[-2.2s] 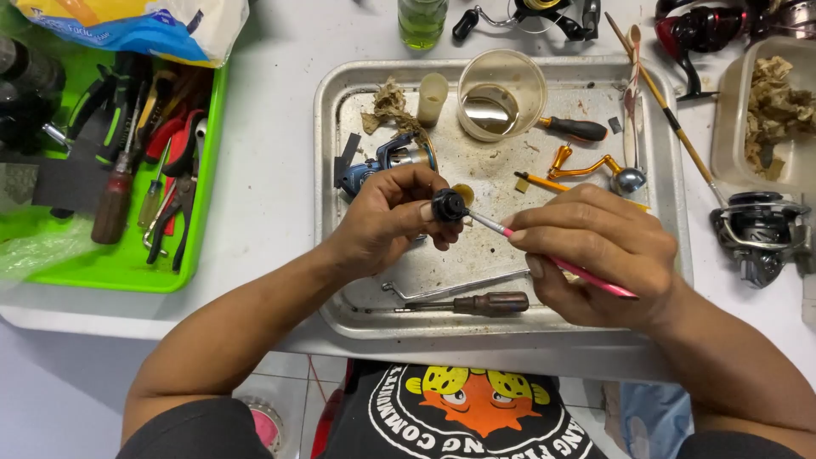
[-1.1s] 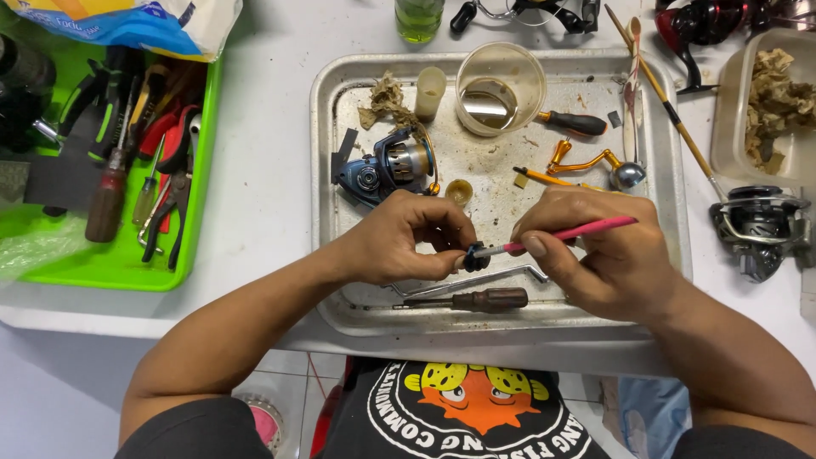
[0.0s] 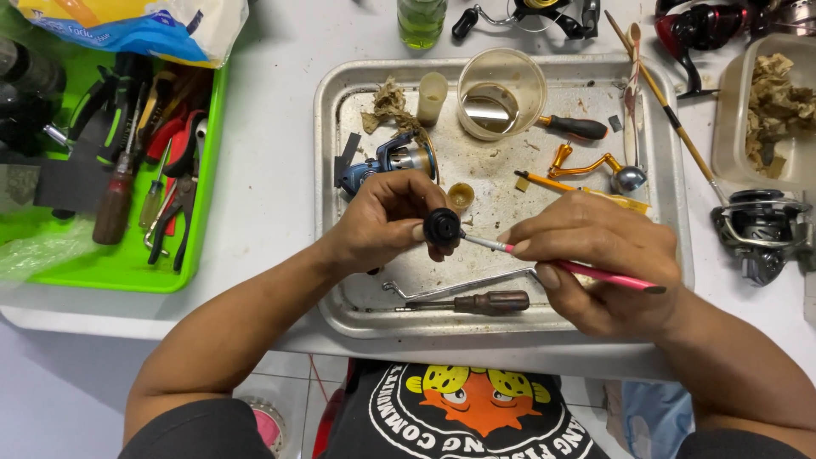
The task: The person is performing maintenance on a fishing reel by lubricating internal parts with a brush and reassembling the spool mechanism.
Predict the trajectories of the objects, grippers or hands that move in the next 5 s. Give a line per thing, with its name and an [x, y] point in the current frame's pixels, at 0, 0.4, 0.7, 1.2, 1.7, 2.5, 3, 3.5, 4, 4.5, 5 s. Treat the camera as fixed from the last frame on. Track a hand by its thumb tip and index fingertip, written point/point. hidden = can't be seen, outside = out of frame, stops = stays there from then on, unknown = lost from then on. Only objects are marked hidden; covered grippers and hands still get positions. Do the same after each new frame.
pink-handled small brush: [561, 264] [546, 273] [554, 252] [563, 264] [569, 244] [577, 250] [564, 239] [566, 269] [561, 269] [552, 280] [621, 240]
black round drag knob: [441, 226] [444, 208] [445, 213] [445, 213] [451, 231] [456, 241] [462, 253] [461, 243] [464, 246] [468, 248] [440, 238]
left hand: [431, 236]/[440, 220] [433, 220]/[439, 207] [434, 222]/[440, 209] [435, 222]/[441, 209] [441, 237]/[449, 223] [444, 245]/[456, 235] [447, 257]/[460, 246] [448, 248]/[455, 234] [451, 251]/[460, 240] [457, 254]/[465, 240] [427, 240]/[445, 233]
right hand: [538, 261]/[520, 252] [519, 270]/[507, 252] [532, 248]/[514, 242] [539, 260]/[522, 251] [547, 242]/[523, 235] [552, 246]/[533, 239] [545, 243]/[517, 238] [535, 268]/[522, 257] [529, 266]/[525, 247] [522, 282]/[513, 258] [604, 233]/[576, 229]

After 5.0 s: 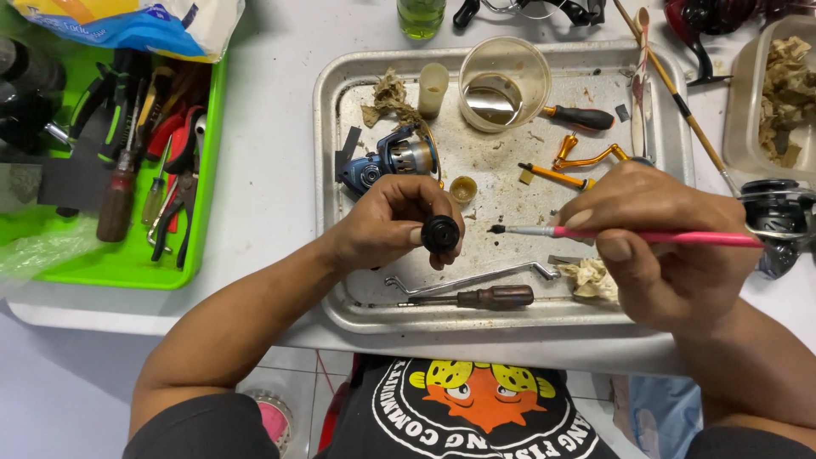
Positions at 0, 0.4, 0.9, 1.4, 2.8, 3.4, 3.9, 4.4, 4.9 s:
pink-handled small brush: [625, 235] [576, 263] [567, 273] [576, 252] [520, 204] stops
black round drag knob: [440, 233] [445, 231] [456, 237] [461, 245] [434, 186] [464, 209] [479, 206] [495, 160] [495, 161]
left hand: [426, 236]/[445, 228] [431, 235]/[449, 227] [441, 242]/[457, 227] [445, 251]/[464, 238] [422, 192]/[439, 178] [453, 211]/[465, 198] [464, 214]/[469, 199] [413, 210]/[404, 117] [404, 199]/[398, 121]
right hand: [607, 228]/[578, 224] [555, 263]/[540, 247] [535, 271]/[525, 259] [555, 256]/[530, 249] [507, 207]/[514, 192] [468, 233]/[474, 179] [472, 228]/[475, 181] [495, 176]/[502, 143] [495, 176]/[497, 142]

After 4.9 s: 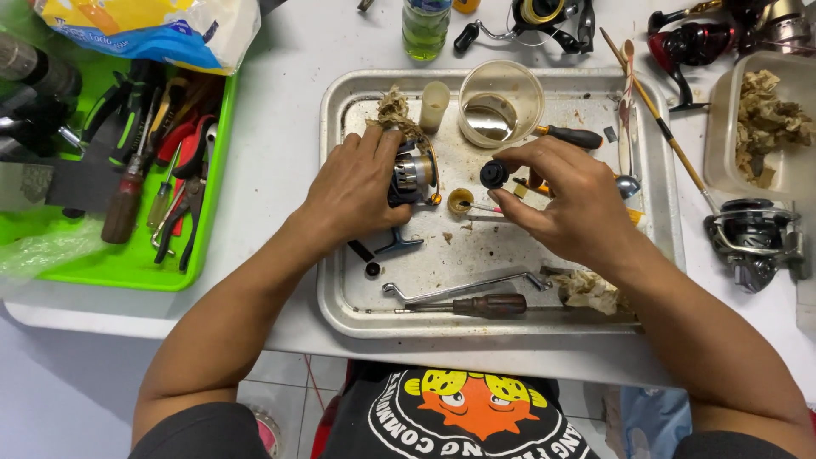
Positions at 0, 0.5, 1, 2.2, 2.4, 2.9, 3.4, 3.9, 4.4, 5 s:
black round drag knob: [493, 175] [489, 189] [485, 196] [485, 224] [490, 228] stops
blue and gold spinning reel: [398, 179] [426, 191] [429, 199] [441, 224] [446, 225] [442, 225] [443, 228] stops
left hand: [405, 210]/[401, 136] [427, 219]/[440, 140] [432, 220]/[451, 152] [439, 262]/[461, 179] [438, 247]/[464, 185] [435, 242]/[463, 183] [434, 260]/[463, 182] [441, 266]/[464, 184] stops
right hand: [493, 188]/[496, 156] [488, 200]/[490, 172] [488, 206]/[490, 179] [495, 226]/[493, 216] [498, 223]/[502, 263] [497, 229]/[502, 276] [493, 228]/[508, 271] [500, 226]/[510, 263] [496, 215]/[507, 262] [499, 222]/[504, 232]

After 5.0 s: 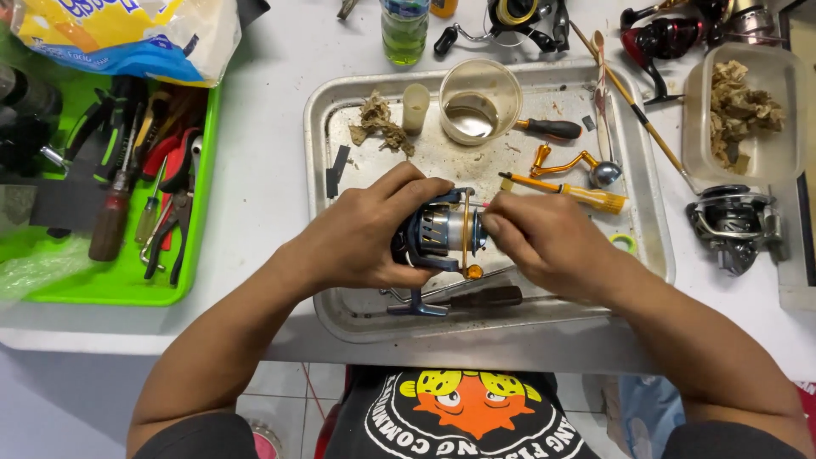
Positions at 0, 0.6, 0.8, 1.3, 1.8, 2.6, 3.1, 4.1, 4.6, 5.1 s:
blue and gold spinning reel: [430, 235] [428, 232] [432, 235] [432, 237] [435, 238] [440, 229] [444, 236] [449, 233] [442, 234] [442, 236]
left hand: [430, 272]/[449, 188] [437, 273]/[450, 191] [434, 273]/[453, 192] [436, 277]/[455, 197] [435, 276]/[454, 195] [439, 259]/[450, 180] [445, 264]/[450, 192] [450, 240]/[461, 195] [445, 249]/[458, 188] [441, 256]/[457, 188]
right hand: [486, 222]/[491, 231] [483, 242]/[492, 215] [483, 222]/[503, 266] [483, 217]/[501, 267] [484, 215]/[504, 265] [470, 258]/[478, 211] [470, 262]/[494, 224] [483, 231]/[494, 212] [470, 252]/[474, 203] [473, 253]/[477, 208]

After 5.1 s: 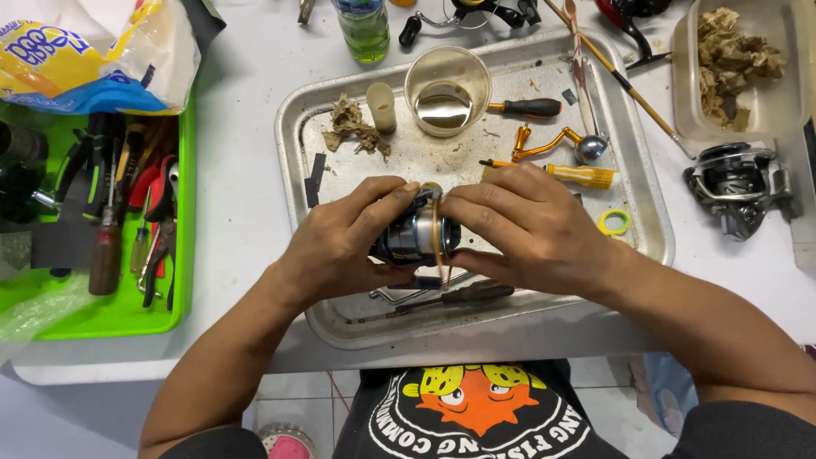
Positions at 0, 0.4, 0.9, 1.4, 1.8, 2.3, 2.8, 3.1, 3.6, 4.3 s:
black round drag knob: [454, 235] [454, 229] [460, 227] [460, 226] [458, 222] [455, 216] [459, 221] [459, 219] [458, 221] [460, 226]
left hand: [420, 255]/[418, 187] [425, 247]/[412, 189] [421, 242]/[419, 197] [421, 248]/[421, 196] [419, 260]/[427, 203] [428, 271]/[416, 181] [429, 279]/[412, 186] [426, 264]/[420, 193] [424, 258]/[420, 196] [430, 267]/[424, 203]
right hand: [443, 251]/[441, 205] [444, 246]/[436, 200] [449, 253]/[447, 202] [449, 241]/[449, 212] [451, 227]/[444, 208] [451, 241]/[435, 189] [457, 252]/[440, 192] [454, 230]/[444, 212] [451, 233]/[445, 212] [453, 239]/[447, 216]

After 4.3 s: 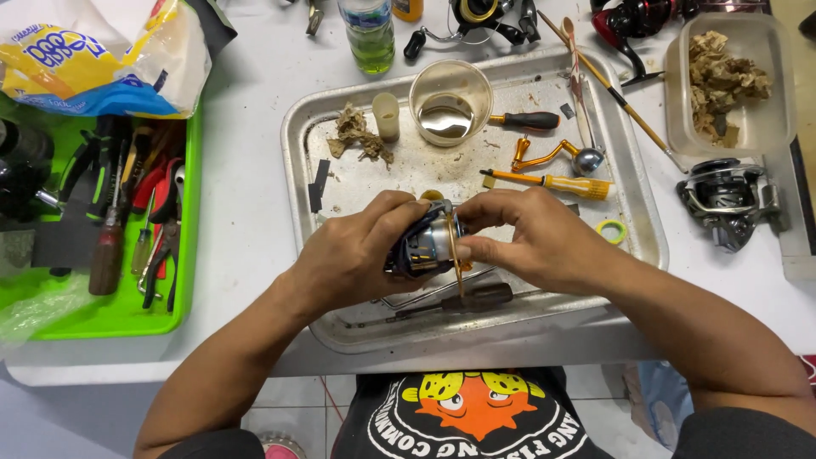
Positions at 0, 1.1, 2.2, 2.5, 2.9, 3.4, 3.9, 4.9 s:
black round drag knob: [462, 232] [455, 255] [457, 263] [452, 270] [456, 256] [459, 240] [459, 236] [462, 246]
blue and gold spinning reel: [422, 244] [409, 256] [412, 265] [409, 265] [409, 251] [413, 246] [414, 243] [415, 251]
left hand: [431, 271]/[427, 208] [409, 304]/[429, 213] [405, 288]/[448, 243] [399, 289]/[445, 244] [407, 268]/[440, 240] [423, 286]/[433, 222] [430, 280]/[433, 215] [426, 285]/[436, 233]
right hand: [455, 244]/[449, 222] [451, 281]/[446, 223] [442, 302]/[457, 228] [455, 293]/[441, 235] [451, 263]/[447, 222] [454, 271]/[452, 216] [451, 256]/[453, 218] [445, 271]/[458, 239]

